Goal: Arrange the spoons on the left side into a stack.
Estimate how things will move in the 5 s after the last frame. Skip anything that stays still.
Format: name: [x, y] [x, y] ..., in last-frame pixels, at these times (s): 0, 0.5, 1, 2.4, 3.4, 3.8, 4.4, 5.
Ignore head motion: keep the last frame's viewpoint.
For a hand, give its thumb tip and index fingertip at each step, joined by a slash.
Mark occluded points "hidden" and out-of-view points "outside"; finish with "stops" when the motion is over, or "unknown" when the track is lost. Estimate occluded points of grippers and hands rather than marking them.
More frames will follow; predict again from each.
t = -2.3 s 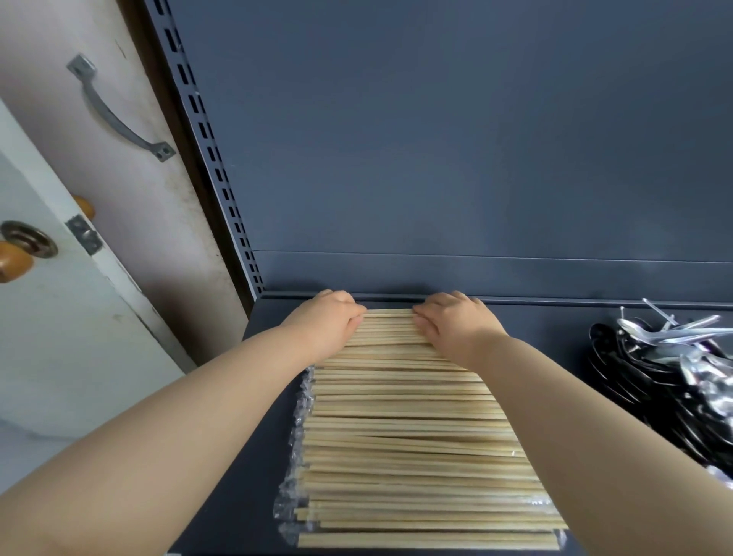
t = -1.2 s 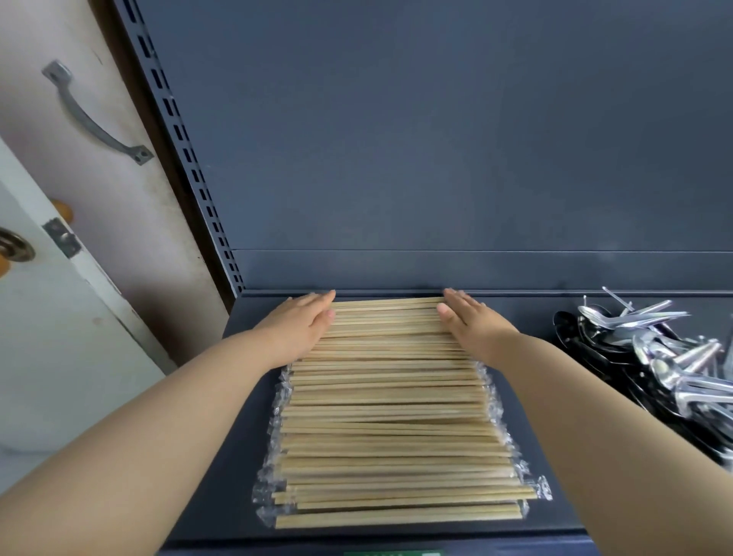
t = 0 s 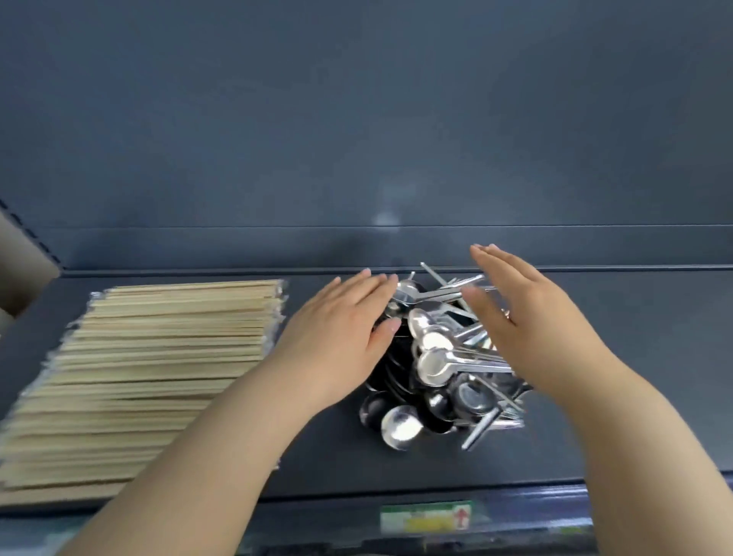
left hand: [400, 311]/[399, 258] [439, 363]/[432, 323] [433, 332]/[430, 331] [424, 350]/[416, 320] [422, 339]/[418, 306] [422, 325]/[435, 318] [434, 355]/[450, 330] [505, 384]/[471, 364]
right hand: [467, 285]/[470, 238] [484, 362]/[477, 342] [480, 370]/[481, 354] [531, 325]/[522, 324] [504, 341]/[495, 347] [488, 369]/[485, 350] [470, 353]/[469, 345] [544, 346]/[570, 345]

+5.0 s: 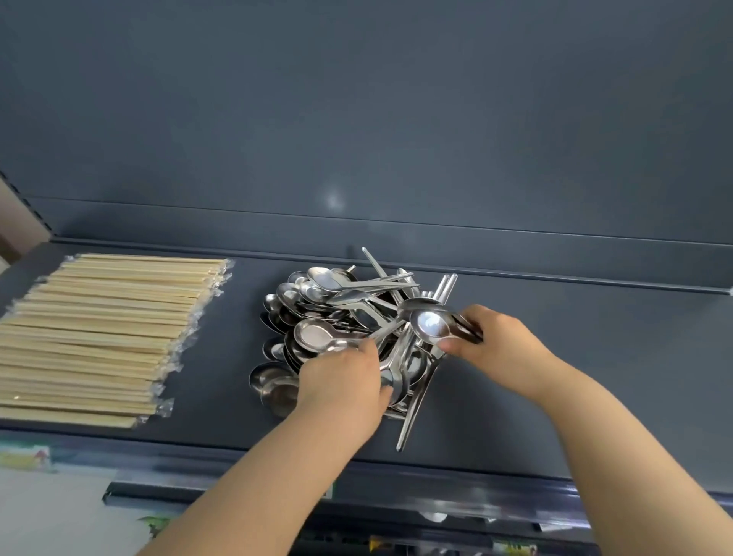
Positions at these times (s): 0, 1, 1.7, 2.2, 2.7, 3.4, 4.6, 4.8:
bunch of steel spoons: [344, 350] [352, 346] [353, 353] [356, 354] [355, 351] [337, 363] [348, 365] [348, 365]
steel spoon: hidden hidden hidden hidden hidden [411, 310] [496, 342] [489, 340]
left hand: [393, 368]/[366, 347] [393, 360]/[381, 346] [393, 362]/[399, 324] [390, 360]/[393, 323] [365, 385]/[374, 359] [313, 337]/[302, 319] [430, 355]/[411, 330] [411, 333]/[411, 330]
right hand: [438, 337]/[462, 338] [396, 371]/[411, 343] [409, 361]/[419, 332] [423, 361]/[428, 334] [417, 357]/[418, 342] [444, 315]/[444, 319] [538, 352]/[525, 351] [529, 353]/[514, 350]

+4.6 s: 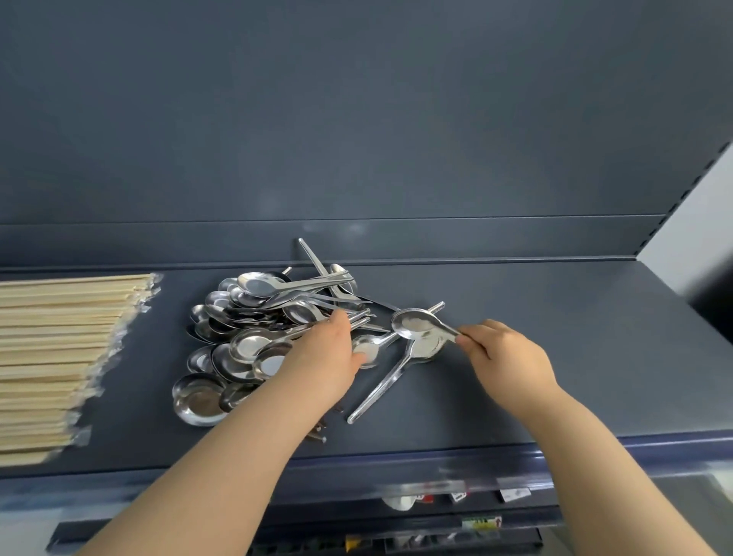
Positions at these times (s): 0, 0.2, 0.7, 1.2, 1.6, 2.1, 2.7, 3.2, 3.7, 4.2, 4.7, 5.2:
bunch of steel spoons: [266, 358] [266, 358] [266, 358] [266, 358] [266, 358] [266, 358] [266, 358] [266, 358] [232, 403] [232, 396] [237, 400] [236, 404]
steel spoon: [426, 326] [418, 324] [361, 296] [359, 280] [444, 297] [413, 288] [279, 298] [256, 373] [283, 360] [301, 352] [301, 350] [311, 321]
steel spoon: [376, 345] [372, 341] [354, 305] [357, 287] hidden hidden hidden hidden hidden hidden hidden hidden
steel spoon: [403, 365] [403, 365] [403, 365] [403, 365] [406, 371] [388, 308] [267, 301] hidden hidden hidden hidden hidden
left hand: [363, 346]/[344, 324] [343, 327]/[345, 324] [320, 283]/[328, 287] [338, 280]/[342, 270] [418, 343]/[418, 316] [369, 294]/[379, 274] [275, 293]/[269, 287] [227, 398]/[189, 350] [228, 384]/[209, 340] [219, 382]/[216, 361] [227, 385]/[219, 363] [236, 394]/[217, 362]
right hand: [463, 330]/[454, 331] [453, 332]/[442, 332] [398, 316]/[396, 302] [394, 285]/[407, 297] [468, 317]/[459, 332] [438, 311]/[431, 328] [312, 323]/[287, 268] [276, 378]/[286, 375] [304, 358]/[309, 323] [311, 348]/[326, 319] [313, 348]/[324, 334] [319, 324]/[324, 317]

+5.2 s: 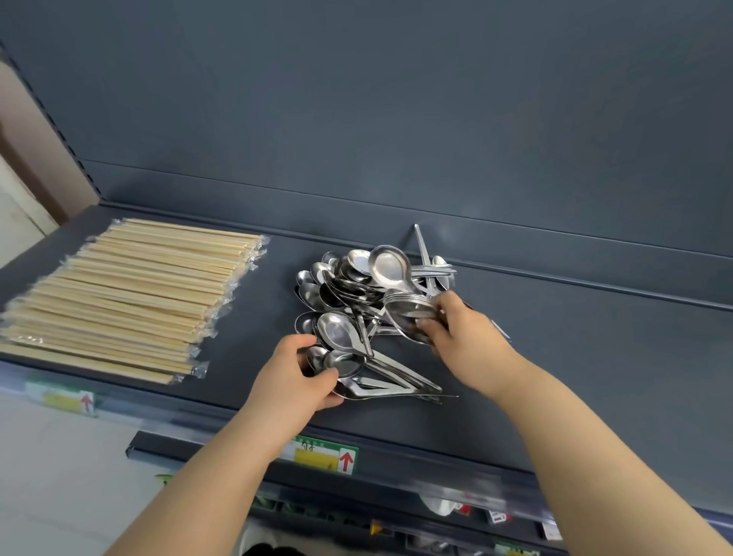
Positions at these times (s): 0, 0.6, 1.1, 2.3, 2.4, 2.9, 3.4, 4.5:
bunch of steel spoons: [357, 378] [355, 369] [376, 372] [389, 376] [390, 381] [388, 386] [390, 383] [384, 391]
steel spoon: [412, 312] [374, 356] hidden hidden hidden hidden hidden hidden
left hand: [334, 366]/[319, 331] [324, 354]/[317, 339] [349, 370]/[366, 349] [346, 380]/[365, 362] [349, 387]/[365, 368] [349, 397]/[352, 377] [348, 400]/[354, 363] [344, 399]/[341, 380]
right hand: [421, 316]/[426, 311] [362, 388]/[385, 340] [387, 403]/[412, 369] [427, 341]/[431, 340] [433, 349]/[431, 348] [409, 374]/[402, 371] [395, 406]/[406, 385] [423, 380]/[415, 382]

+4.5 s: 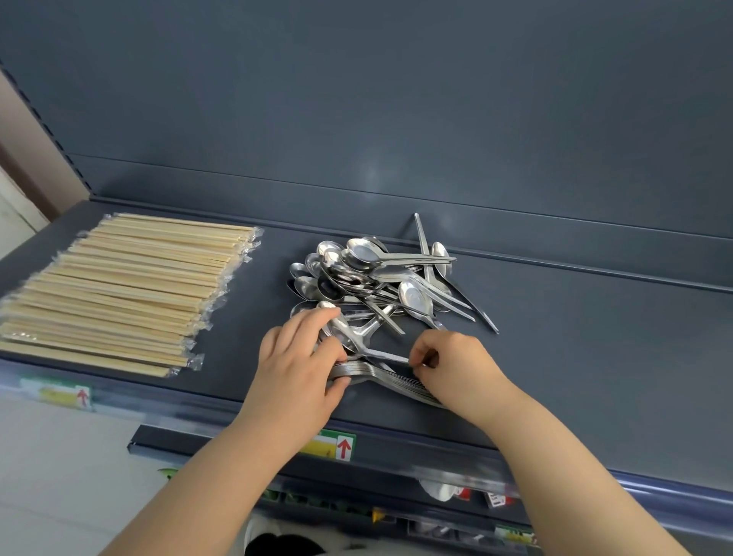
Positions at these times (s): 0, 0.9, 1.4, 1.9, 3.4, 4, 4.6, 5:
bunch of steel spoons: [378, 376] [376, 381] [376, 384] [361, 374] [360, 373] [352, 374] stops
left hand: [341, 387]/[337, 368] [334, 392]/[345, 357] [335, 392]/[341, 367] [331, 382]/[328, 366] [319, 379]/[321, 359] [314, 381]/[312, 353] [317, 378]/[312, 355] [320, 367]/[309, 350]
right hand: [419, 367]/[411, 368] [396, 335]/[365, 322] [368, 312]/[362, 299] [388, 264]/[393, 266] [392, 341]/[390, 340] [363, 350]/[365, 345] [360, 337]/[365, 338] [368, 331]/[361, 334]

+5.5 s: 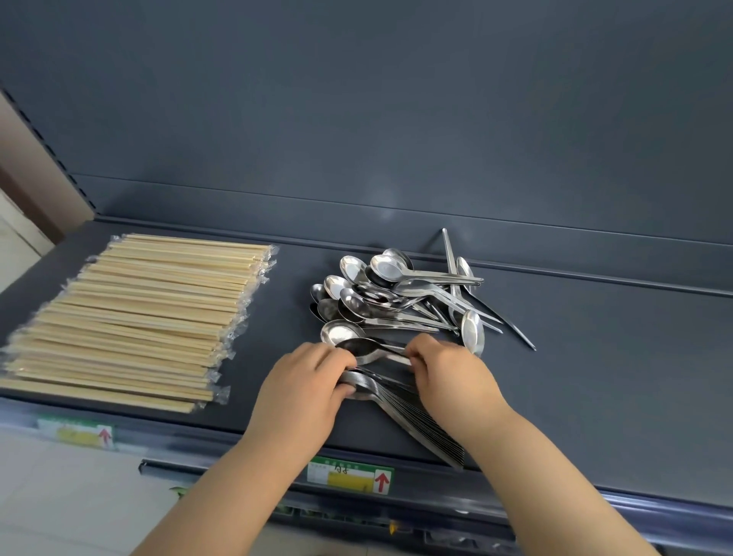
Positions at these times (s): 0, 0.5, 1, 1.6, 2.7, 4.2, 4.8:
bunch of steel spoons: [384, 397] [381, 389] [384, 384] [388, 382] [374, 385] [374, 395] [353, 396]
left hand: [349, 403]/[350, 372] [350, 396]/[359, 351] [347, 395]/[355, 365] [350, 393]/[358, 355] [332, 400]/[347, 360] [316, 405]/[345, 374] [307, 391]/[316, 318]
right hand: [419, 350]/[409, 345] [384, 429]/[393, 387] [396, 332]/[396, 315] [403, 366]/[394, 351] [377, 358]/[365, 350] [361, 347]/[374, 370] [367, 347]/[355, 338]

